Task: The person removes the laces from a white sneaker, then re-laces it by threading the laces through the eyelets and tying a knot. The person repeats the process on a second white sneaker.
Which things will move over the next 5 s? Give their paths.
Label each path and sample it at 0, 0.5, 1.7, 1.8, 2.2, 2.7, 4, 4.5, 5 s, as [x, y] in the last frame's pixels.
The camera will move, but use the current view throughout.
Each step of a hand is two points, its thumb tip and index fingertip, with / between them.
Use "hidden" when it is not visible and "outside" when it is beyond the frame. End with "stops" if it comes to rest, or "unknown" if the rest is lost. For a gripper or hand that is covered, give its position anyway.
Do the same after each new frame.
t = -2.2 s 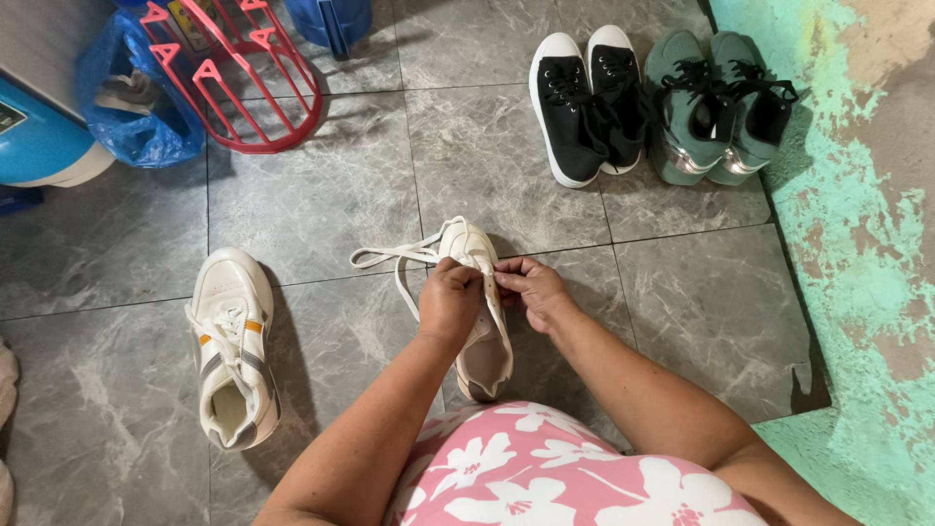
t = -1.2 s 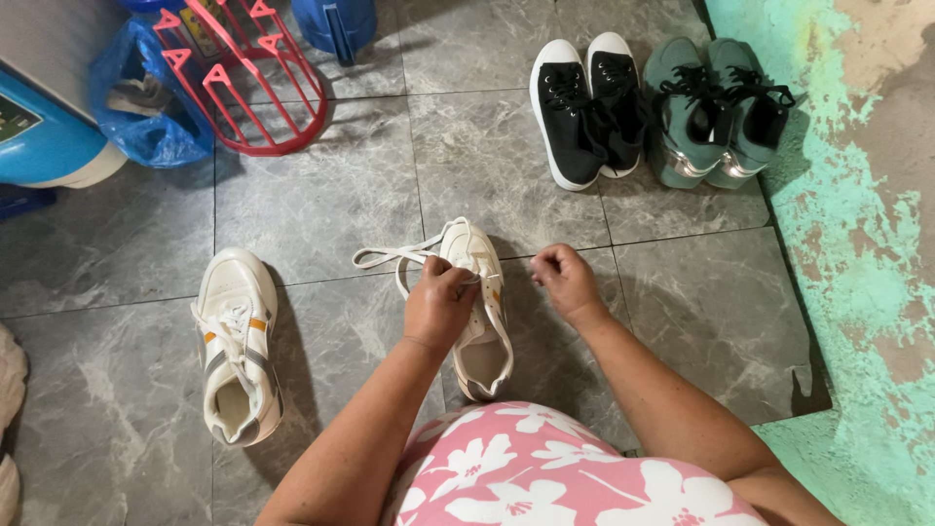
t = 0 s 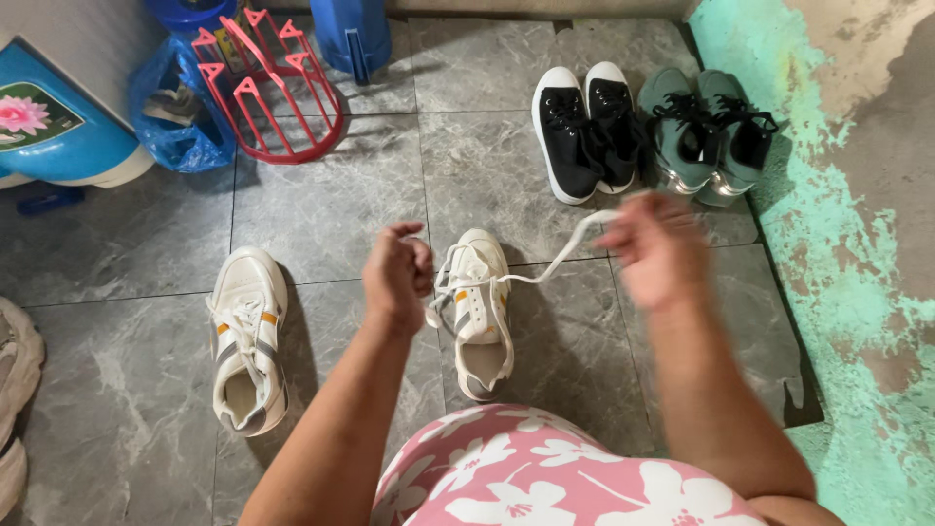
white shoelace: [519, 278] [478, 278] [481, 278] [481, 277] [491, 268] [518, 214] [570, 125] hidden hidden
left hand: [396, 232]/[416, 226] [442, 243]/[453, 230] [476, 261]/[480, 261] [477, 262]/[480, 261] [495, 274]/[495, 270] [474, 253]/[475, 247] [457, 265]/[456, 256] [494, 290]/[472, 252] [504, 275]/[486, 246]
right hand: [633, 203]/[632, 209] [473, 292]/[465, 288] [516, 262]/[505, 256] [516, 259]/[506, 256] [504, 269]/[499, 265] [578, 160]/[565, 167] unknown

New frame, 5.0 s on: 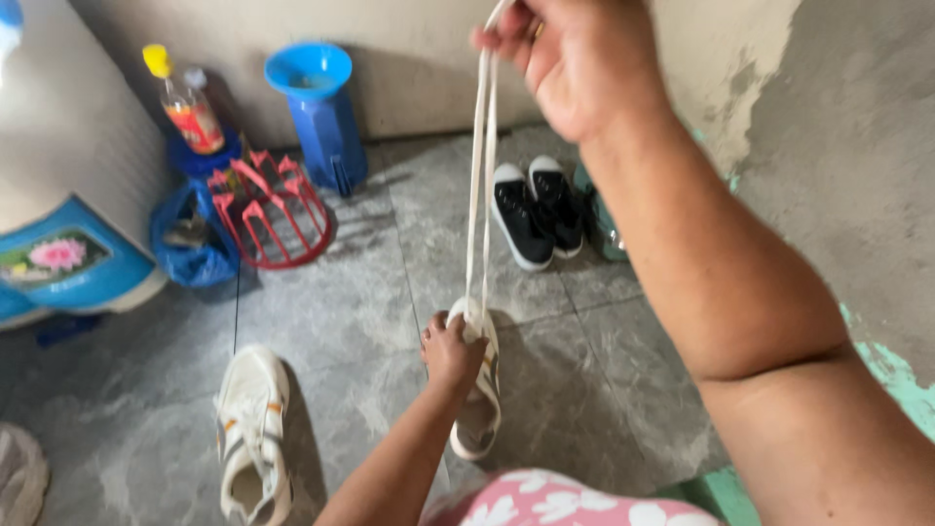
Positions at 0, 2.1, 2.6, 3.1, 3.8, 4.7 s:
white sneaker with orange and grey stripes: [476, 377] [456, 385] [456, 385] [456, 385] [447, 378] [435, 391]
white shoelace: hidden [530, 191] [520, 211] [515, 221] [412, 339] [402, 347]
left hand: [481, 344]/[462, 320] [388, 468]/[366, 444] [395, 460]/[384, 439] [455, 298]/[458, 288] [442, 398]/[422, 350] [417, 366]/[423, 359]

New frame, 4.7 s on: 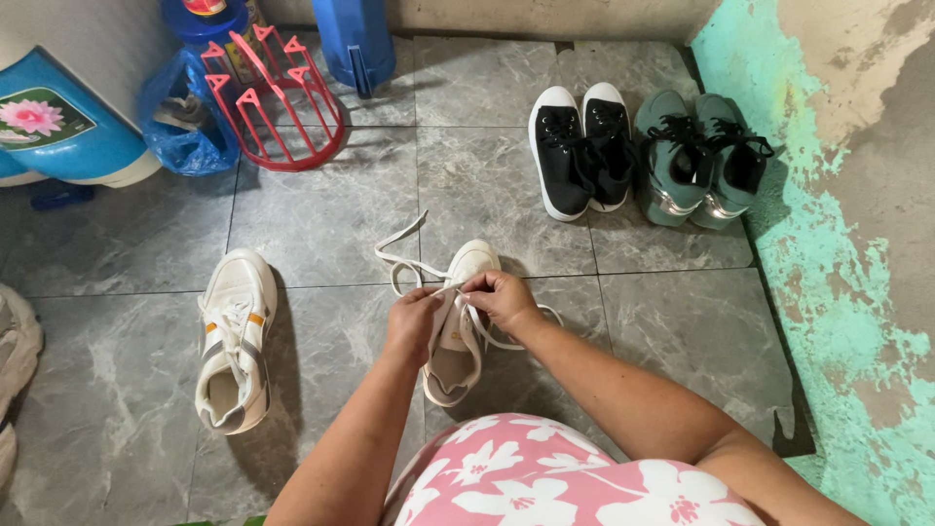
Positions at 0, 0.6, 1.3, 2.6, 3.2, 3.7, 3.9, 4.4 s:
white shoelace: [428, 273] [430, 273] [435, 270] [325, 307] [362, 322] [420, 247] [427, 233] [445, 253]
left hand: [442, 296]/[448, 289] [447, 297]/[453, 290] [434, 277]/[434, 279] outside/[17, 360] [71, 373]/[94, 370] [444, 266]/[429, 280] [446, 261]/[438, 261] [423, 166]/[428, 161]
right hand: [465, 296]/[466, 292] [465, 295]/[464, 292] [461, 339]/[470, 317] [482, 344]/[487, 322] [497, 328]/[497, 307] [496, 333]/[494, 307] [493, 333]/[494, 306] [496, 321]/[496, 301]

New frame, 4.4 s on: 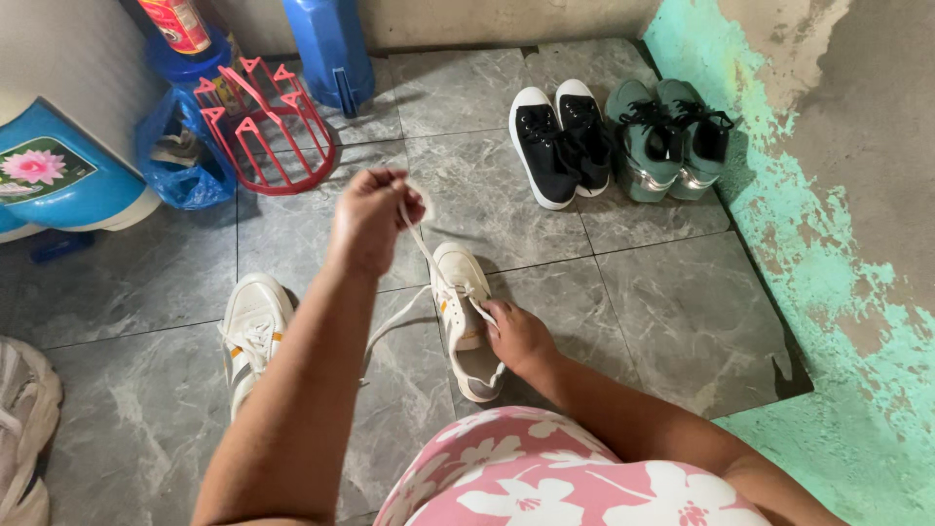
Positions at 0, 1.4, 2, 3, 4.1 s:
white shoelace: [431, 263] [423, 261] [399, 302] [399, 299] [483, 293]
left hand: [399, 181]/[404, 177] [249, 109]/[256, 97] [449, 289]/[457, 281] [464, 298]/[468, 297] [461, 322]/[402, 276]
right hand: [489, 323]/[486, 304] [476, 327]/[481, 312] [479, 305]/[476, 301] [486, 297]/[480, 297] [566, 252]/[546, 259]

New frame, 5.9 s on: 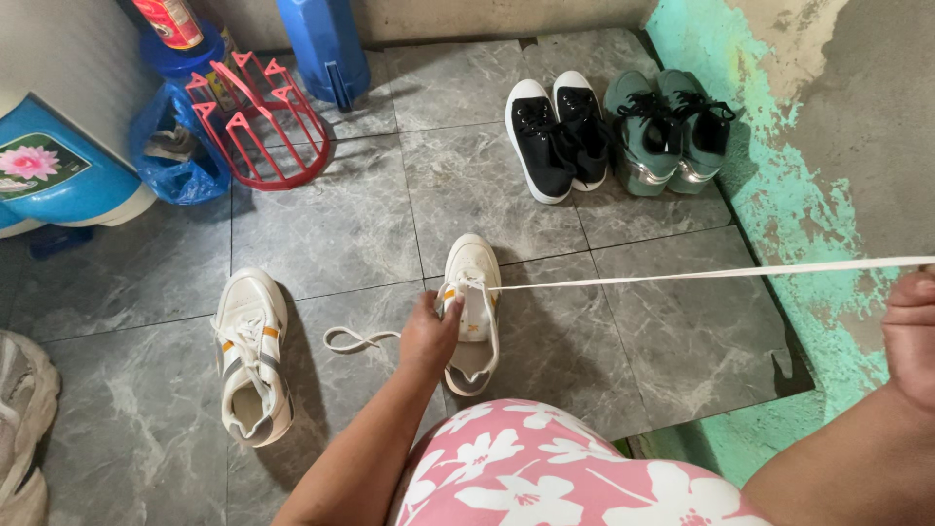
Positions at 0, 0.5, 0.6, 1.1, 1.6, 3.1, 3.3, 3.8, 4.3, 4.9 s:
white shoelace: [613, 274] [614, 276] [614, 275] [500, 287] [486, 289] [439, 301] [437, 301] [437, 295] [441, 297] [413, 308]
left hand: [456, 302]/[437, 299] [419, 272]/[423, 284] [414, 274]/[412, 279] [474, 338]/[450, 303] [461, 292]/[442, 287] [440, 310]/[444, 303] [441, 311]/[444, 301] [437, 300]/[445, 304] [418, 295]/[422, 297] [307, 280]/[310, 283]

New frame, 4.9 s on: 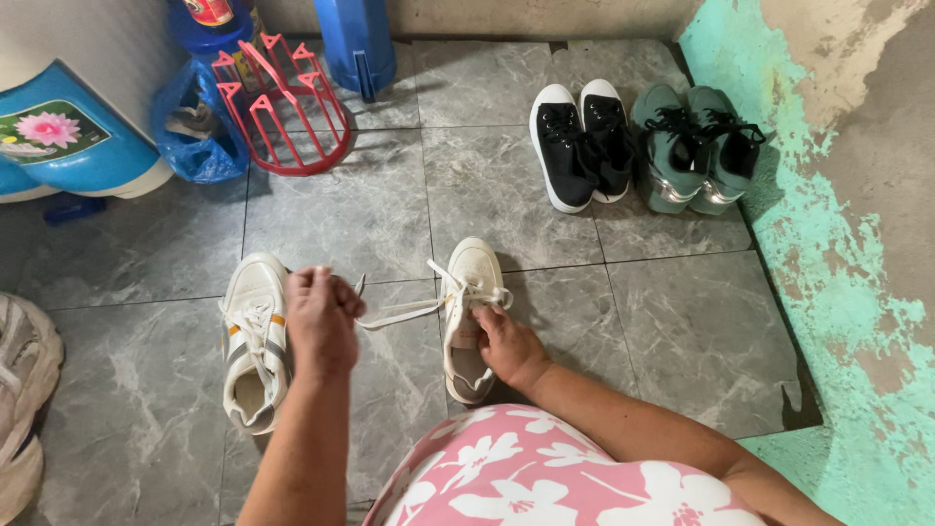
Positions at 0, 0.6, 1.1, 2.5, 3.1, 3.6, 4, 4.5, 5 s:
white shoelace: [427, 304] [412, 312] [414, 306] [418, 296] [415, 313] [443, 273] [440, 274] [437, 264] [414, 259]
left hand: [323, 268]/[326, 271] [348, 350]/[340, 344] [354, 314]/[364, 314] [355, 289]/[366, 296] [392, 348]/[390, 345] [462, 280]/[436, 281] [459, 285]/[447, 294] [429, 229]/[438, 231] [238, 126]/[267, 119]
right hand: [485, 339]/[478, 314] [482, 330]/[481, 306] [480, 289]/[474, 278] [497, 326]/[493, 297] stops

